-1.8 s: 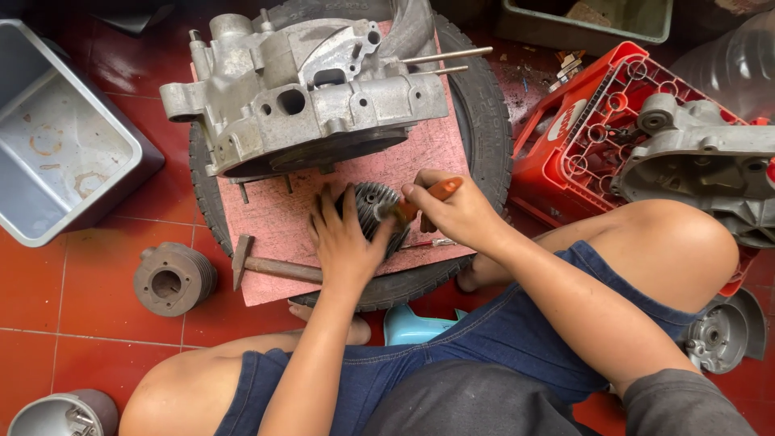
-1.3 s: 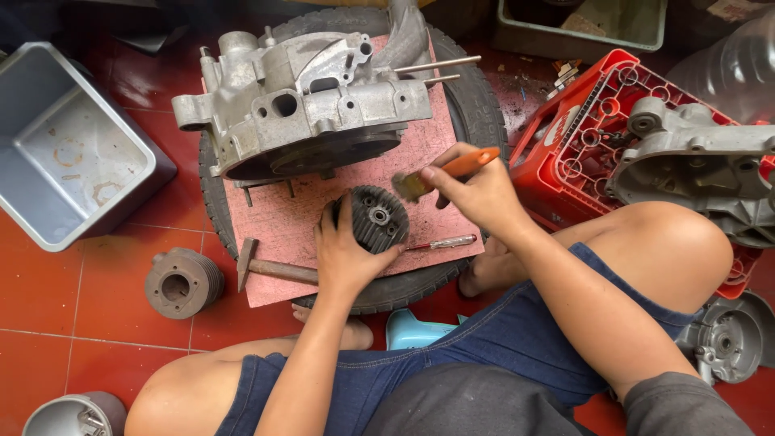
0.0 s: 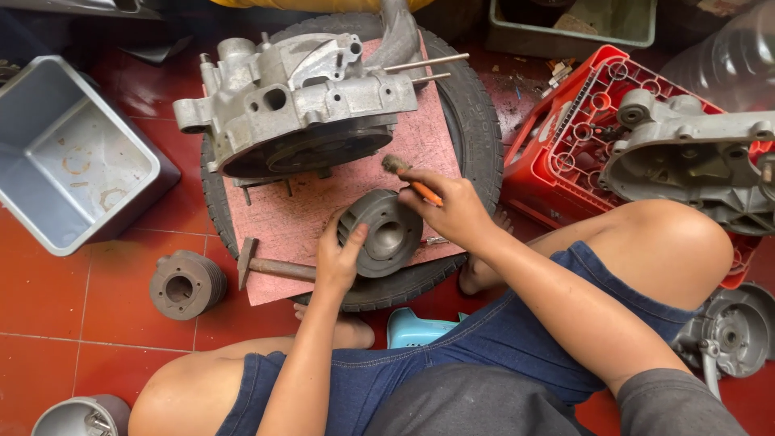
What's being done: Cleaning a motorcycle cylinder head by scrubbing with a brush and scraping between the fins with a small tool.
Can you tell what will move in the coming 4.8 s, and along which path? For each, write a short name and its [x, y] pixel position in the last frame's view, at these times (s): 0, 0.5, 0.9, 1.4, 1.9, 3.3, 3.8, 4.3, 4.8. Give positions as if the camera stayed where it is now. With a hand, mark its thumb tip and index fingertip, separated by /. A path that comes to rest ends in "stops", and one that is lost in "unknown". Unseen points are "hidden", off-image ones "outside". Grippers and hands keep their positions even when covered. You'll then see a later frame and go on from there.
finned metal cylinder head: [380, 233] [382, 227] [378, 216] [387, 222] [390, 230] [385, 230] [390, 226] stops
orange-handled paintbrush: [414, 183] [434, 197] [400, 236] [393, 227] [399, 205] [399, 223] [391, 287] [415, 234] [406, 278]
left hand: [367, 227]/[357, 208] [344, 201]/[347, 213] [334, 198]/[343, 194] [337, 204]/[360, 188] [344, 202]/[377, 189] [345, 203]/[379, 189] [363, 202]/[369, 193] [366, 202]/[360, 192] [378, 204]/[359, 191]
right hand: [402, 197]/[401, 177] [421, 201]/[416, 195] [388, 245]/[392, 233] [383, 239]/[395, 232] [388, 203]/[386, 193] [392, 214]/[389, 208] [390, 278]/[380, 278] [419, 229]/[399, 216] [405, 272]/[393, 267]

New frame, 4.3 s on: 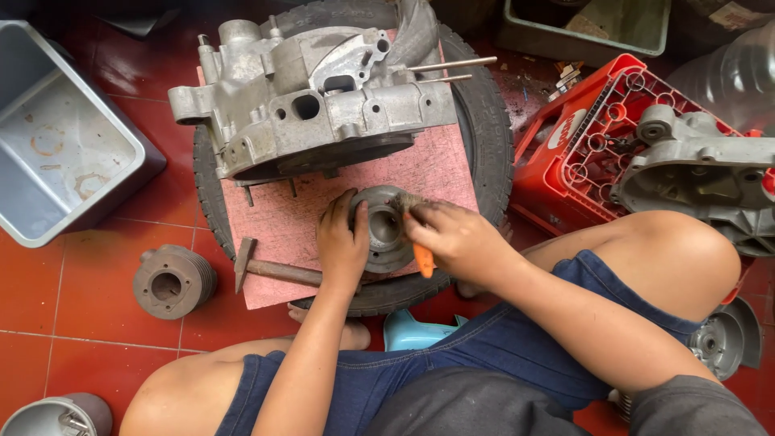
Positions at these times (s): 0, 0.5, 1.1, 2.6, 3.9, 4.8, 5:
orange-handled paintbrush: [418, 240] [408, 286] [424, 234] [419, 234] [429, 229] [412, 271] [421, 245]
left hand: [365, 205]/[357, 192] [377, 207]/[356, 193] [377, 204]/[354, 190] [395, 235]/[400, 221] [367, 201]/[376, 187] [360, 200]/[358, 184] [366, 201]/[355, 186]
right hand: [421, 234]/[402, 221] [407, 279]/[394, 275] [417, 237]/[410, 221] [411, 238]/[409, 223] [422, 225]/[412, 212] [404, 266]/[394, 249] [416, 249]/[416, 241]

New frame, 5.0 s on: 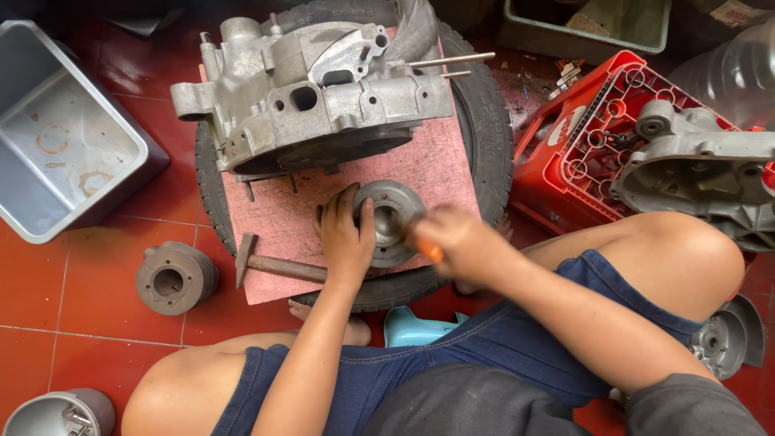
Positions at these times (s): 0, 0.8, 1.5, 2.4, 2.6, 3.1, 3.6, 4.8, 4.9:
orange-handled paintbrush: [424, 243] [429, 225] [429, 235] [407, 253] [416, 235] [416, 241] [429, 237] [455, 180] [453, 183]
left hand: [370, 199]/[359, 184] [380, 215]/[338, 206] [375, 209]/[350, 196] [370, 203]/[365, 187] [371, 205]/[368, 188] [372, 207]/[370, 189] [367, 203]/[364, 188] [403, 220]/[374, 180] [420, 246]/[376, 178]
right hand: [418, 247]/[419, 239] [423, 227]/[416, 214] [418, 233]/[412, 218] [405, 249]/[392, 238] [410, 232]/[401, 223] [405, 240]/[397, 232] [414, 238]/[412, 230] [447, 189]/[449, 179] [440, 197]/[441, 188]

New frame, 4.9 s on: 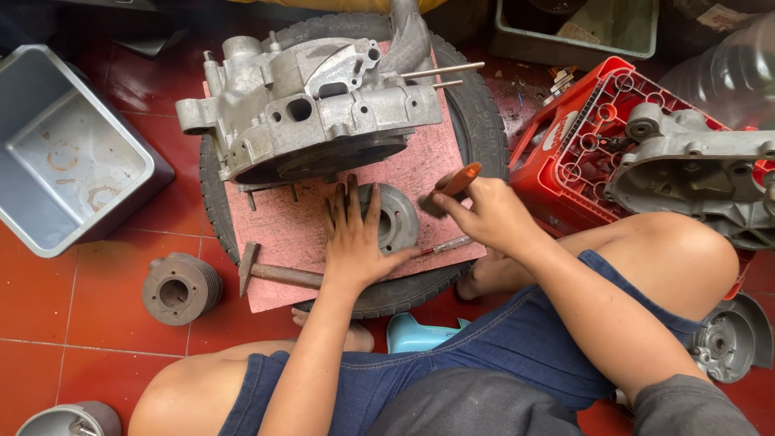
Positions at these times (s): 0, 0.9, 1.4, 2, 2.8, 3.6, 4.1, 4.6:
finned metal cylinder head: [381, 222] [367, 236] [384, 272] [381, 293] [400, 285] [394, 284] [384, 289] [380, 280]
orange-handled paintbrush: [451, 188] [436, 188] [531, 244] [519, 314] [546, 228] [515, 208] [435, 206] [422, 203]
left hand: [421, 251]/[377, 184] [309, 237]/[349, 207] [306, 254]/[362, 220] [349, 243]/[377, 226] [346, 311]/[380, 287] [342, 296]/[378, 262] [321, 276]/[388, 238] [307, 276]/[379, 236]
right hand: [438, 202]/[440, 192] [437, 202]/[445, 178] [488, 270]/[489, 250] [474, 316]/[470, 307] [497, 230]/[498, 220] [489, 221]/[493, 210] [425, 223]/[431, 217] [426, 229]/[437, 201]

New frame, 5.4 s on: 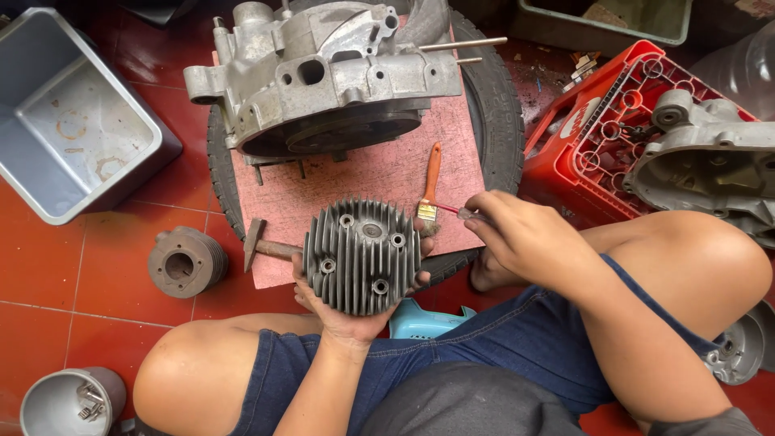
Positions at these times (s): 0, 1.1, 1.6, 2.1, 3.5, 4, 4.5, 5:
finned metal cylinder head: [362, 257] [371, 248] [375, 247] [381, 249] [394, 252] [397, 256] [404, 260] [397, 254]
small screwdriver with clear handle and red cap: [465, 214] [465, 253] [456, 239] [433, 244] [437, 230] [435, 227] [437, 231] [439, 232]
left hand: [296, 249]/[373, 205] [311, 252]/[357, 216] [311, 242]/[366, 219] [317, 245]/[370, 220] [326, 240]/[395, 220] [334, 237]/[408, 222] [337, 238]/[423, 229] [334, 232]/[408, 221]
right hand: [472, 225]/[469, 208] [463, 267]/[467, 247] [449, 248]/[453, 235] [423, 255]/[425, 241] [419, 233]/[421, 226] [430, 233]/[423, 226] [439, 240]/[428, 232] [430, 243]/[423, 229]

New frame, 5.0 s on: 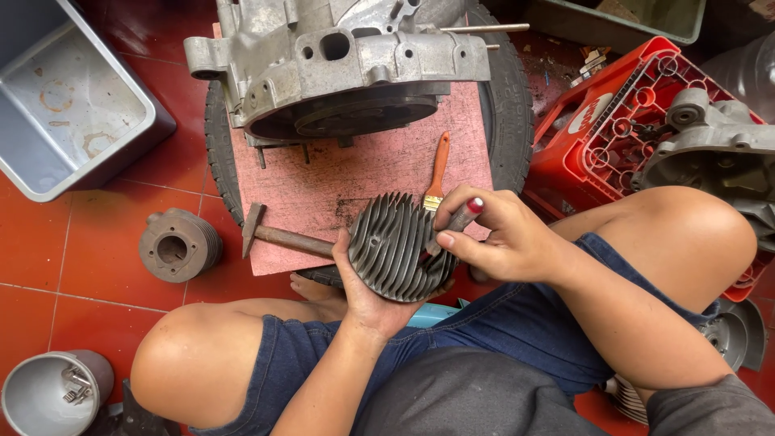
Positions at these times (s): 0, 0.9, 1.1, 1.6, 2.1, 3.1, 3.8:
finned metal cylinder head: [400, 248] [393, 246] [394, 247] [397, 243] [394, 222] [400, 232] [378, 227]
small screwdriver with clear handle and red cap: [452, 229] [444, 231] [441, 240] [450, 239] [429, 229] [475, 231] [474, 225]
left hand: [334, 223]/[411, 214] [333, 215]/[395, 219] [336, 216]/[401, 221] [347, 208]/[400, 223] [371, 216]/[376, 193] [377, 205]/[386, 217] [387, 193]/[365, 208]
right hand: [441, 239]/[434, 225] [436, 240]/[433, 230] [435, 250]/[430, 244] [441, 250]/[434, 243] [423, 239]/[414, 225] [459, 233]/[452, 220] [463, 233]/[462, 215]

